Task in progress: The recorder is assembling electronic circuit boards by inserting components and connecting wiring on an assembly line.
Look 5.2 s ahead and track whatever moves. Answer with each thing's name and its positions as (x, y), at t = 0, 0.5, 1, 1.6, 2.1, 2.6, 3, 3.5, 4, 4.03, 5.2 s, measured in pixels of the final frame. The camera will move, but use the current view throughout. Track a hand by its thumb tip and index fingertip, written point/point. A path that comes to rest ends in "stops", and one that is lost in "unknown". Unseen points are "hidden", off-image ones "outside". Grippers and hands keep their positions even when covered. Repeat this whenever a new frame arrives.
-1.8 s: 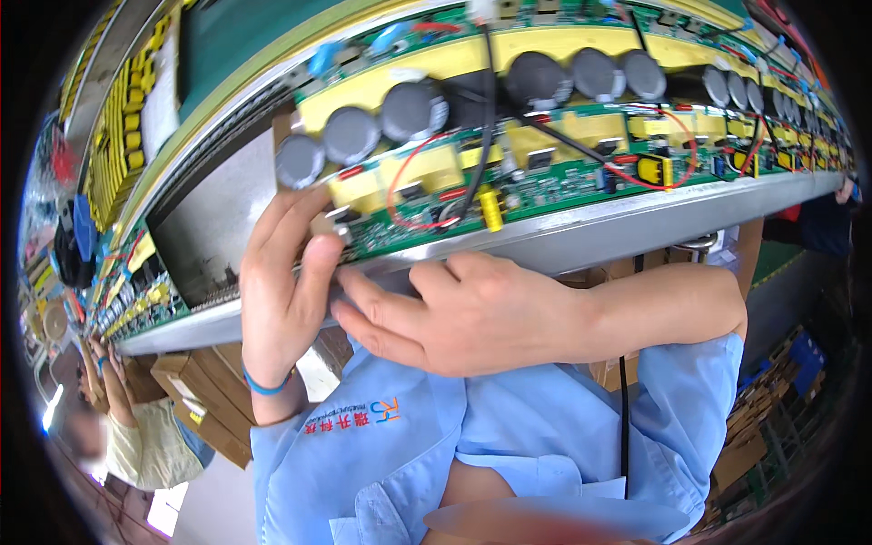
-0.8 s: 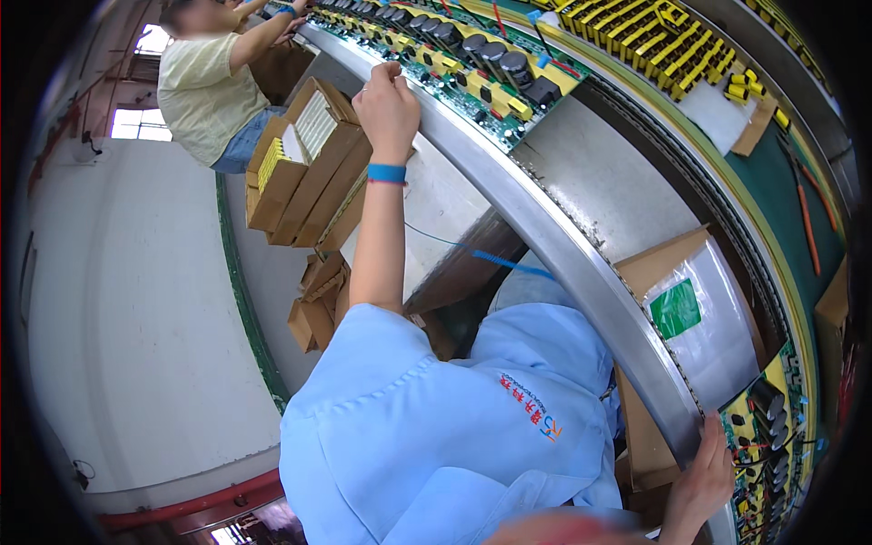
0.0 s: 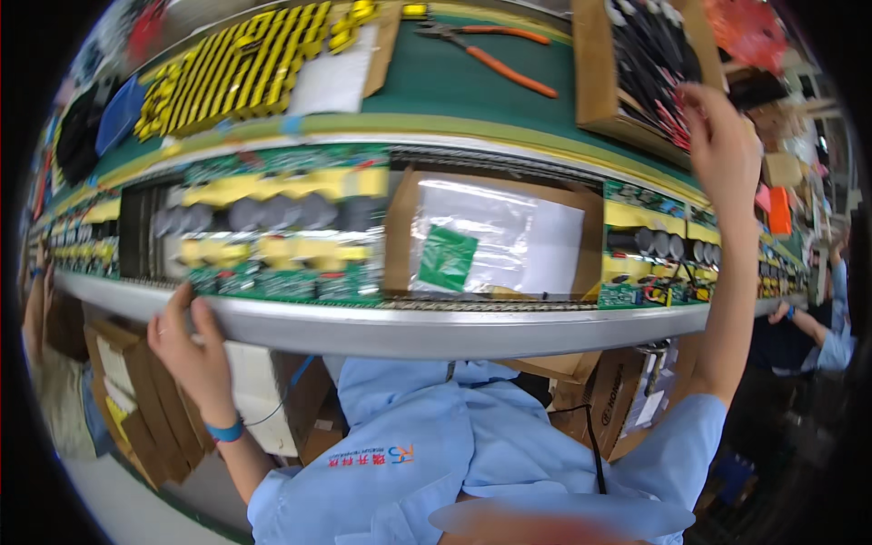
green circuit board with capacitors: (282, 225) (436, 239) stops
black cable with red lead and white plug: hidden (693, 107) (721, 268) (657, 247) (651, 271) (645, 265) (622, 270) (439, 386) (447, 435) (447, 433) (466, 432)
small yellow transformer: hidden hidden hidden (541, 309) (542, 304) (549, 301) (554, 299) stops
left hand: (196, 303)/(187, 286) (308, 255)/(299, 235) (345, 42)/(359, 28) (516, 308)/(546, 288) (517, 305)/(545, 285) (561, 325)/(566, 300) (558, 344)/(557, 321) (479, 375)/(488, 357) (493, 362)/(505, 344) (494, 360)/(504, 342) (511, 345)/(512, 319)
right hand: (688, 114)/(684, 89) (683, 82)/(689, 77) (738, 269)/(738, 232) (637, 292)/(635, 268) (631, 303)/(644, 265) (622, 297)/(620, 270) (578, 316)/(597, 295) (586, 341)/(577, 309) (536, 348)/(528, 333) (536, 346)/(528, 332) (543, 319)/(542, 308)

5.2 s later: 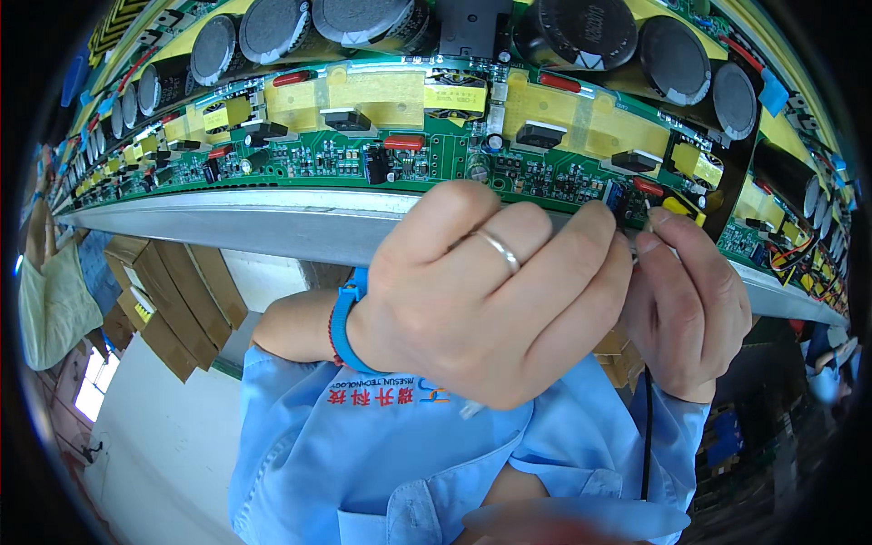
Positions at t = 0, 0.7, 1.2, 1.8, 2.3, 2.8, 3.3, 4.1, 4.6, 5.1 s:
black cable with red lead and white plug: (477, 406) (580, 295) (598, 288) (501, 25) (568, 85) (547, 78) (539, 74) (541, 76) (548, 82) (557, 82)
left hand: (585, 276)/(599, 235) (572, 352)/(591, 314) (545, 338)/(598, 305) (529, 179)/(566, 127) unknown
right hand: (642, 239)/(650, 226) (662, 246)/(663, 230) (671, 245)/(664, 215) (663, 222)/(661, 176) (691, 274)/(713, 238) (663, 281)/(684, 266) (657, 290)/(658, 277) (689, 236)/(701, 220) (739, 210)/(748, 189) (739, 208)/(755, 194)

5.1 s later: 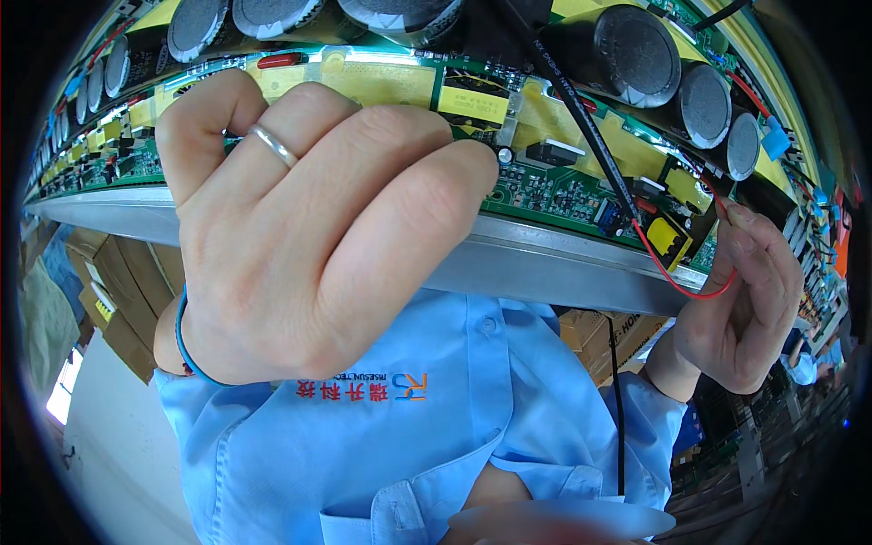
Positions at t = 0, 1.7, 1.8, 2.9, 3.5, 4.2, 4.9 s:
black cable with red lead and white plug: (572, 102) (666, 164) stops
black cable with red lead and white plug: hidden hidden hidden hidden (367, 461) (463, 303) (479, 293)
small yellow transformer: hidden (544, 221) (551, 225) (508, 493) stops
left hand: (414, 217)/(445, 152) (507, 237)/(579, 188) (507, 236)/(584, 189) (523, 519)/(565, 469) (439, 324)/(448, 398) (422, 296)/(436, 275) (434, 284)/(446, 254)

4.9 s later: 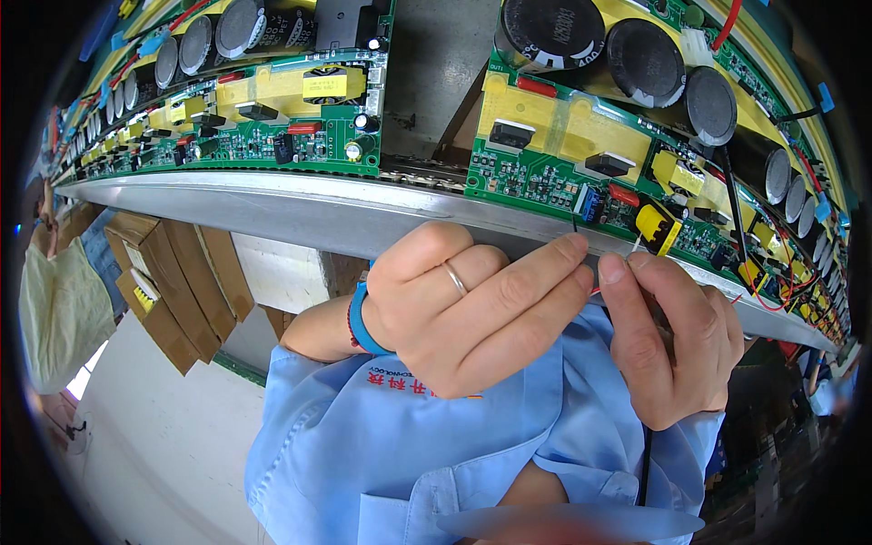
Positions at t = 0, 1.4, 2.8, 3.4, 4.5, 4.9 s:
black cable with red lead and white plug: (589, 293) (607, 307) (702, 358) stops
left hand: (545, 285)/(565, 259) (536, 333)/(556, 321) (639, 315)/(663, 297) (668, 332)/(649, 297) (666, 331)/(645, 297) (665, 332)/(643, 300)
right hand: (619, 269)/(617, 255) (659, 235)/(644, 209) (737, 215)/(758, 204) (736, 211)/(752, 195) unknown

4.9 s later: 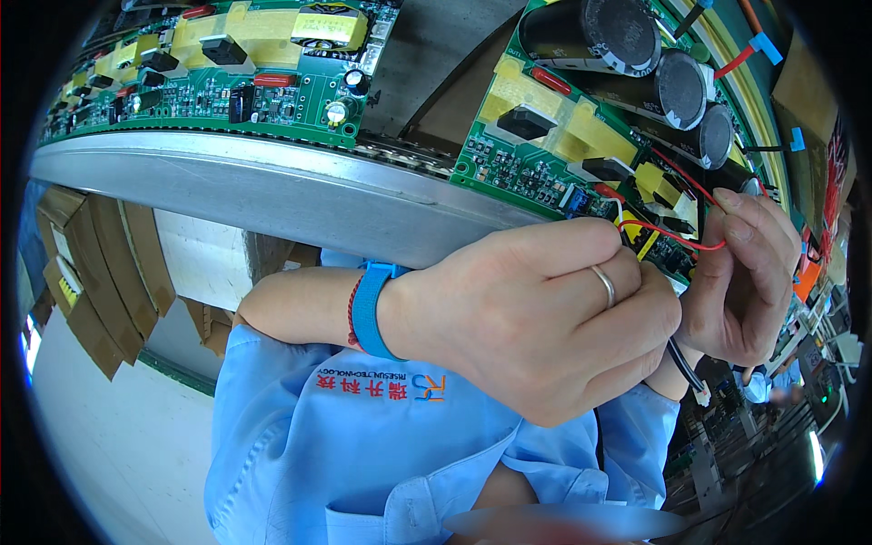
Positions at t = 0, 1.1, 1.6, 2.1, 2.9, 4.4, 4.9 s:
green circuit board with capacitors: (670, 170) (670, 170) (640, 131) (673, 192) (728, 238) (729, 228) (729, 228)
green circuit board with capacitors: (143, 65) (143, 65) (143, 65) (143, 65) (169, 37) (408, 46) (408, 46)
black cable with red lead and white plug: (674, 350) (681, 163) (742, 249) (777, 334) stops
left hand: (636, 328)/(619, 299) (526, 182)/(578, 145) (407, 111)/(422, 34) (504, 153)/(523, 88) (85, 129)/(70, 129) unknown
right hand: (701, 217)/(726, 209) (744, 200)/(766, 158) (435, 241)/(422, 203) (488, 244)/(503, 220) (645, 268)/(639, 239) unknown

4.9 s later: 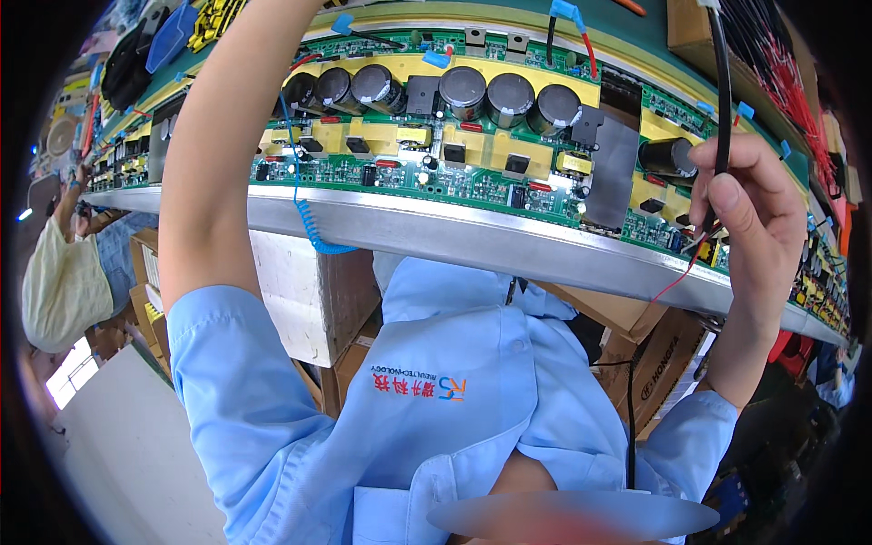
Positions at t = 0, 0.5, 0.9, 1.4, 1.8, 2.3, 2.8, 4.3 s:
black cable with red lead and white plug: (723, 123) (737, 158) (725, 192) (699, 175) (631, 146) (419, 341) (498, 299) (535, 271)
small yellow transformer: hidden (555, 233) (556, 219) (557, 202) (557, 202) (557, 202) (557, 202) hidden
left hand: outside (532, 227)/(565, 192) (536, 212)/(570, 185) (568, 241)/(582, 202) (575, 253)/(572, 221) (474, 314)/(449, 294) (480, 296)/(489, 276) (521, 323)/(515, 275)
right hand: (710, 178)/(692, 149) (720, 221)/(698, 178) (705, 254)/(690, 204) (680, 216)/(666, 168) (585, 191)/(599, 152) (562, 284)/(555, 219) (541, 282)/(525, 257) (588, 225)/(558, 208)

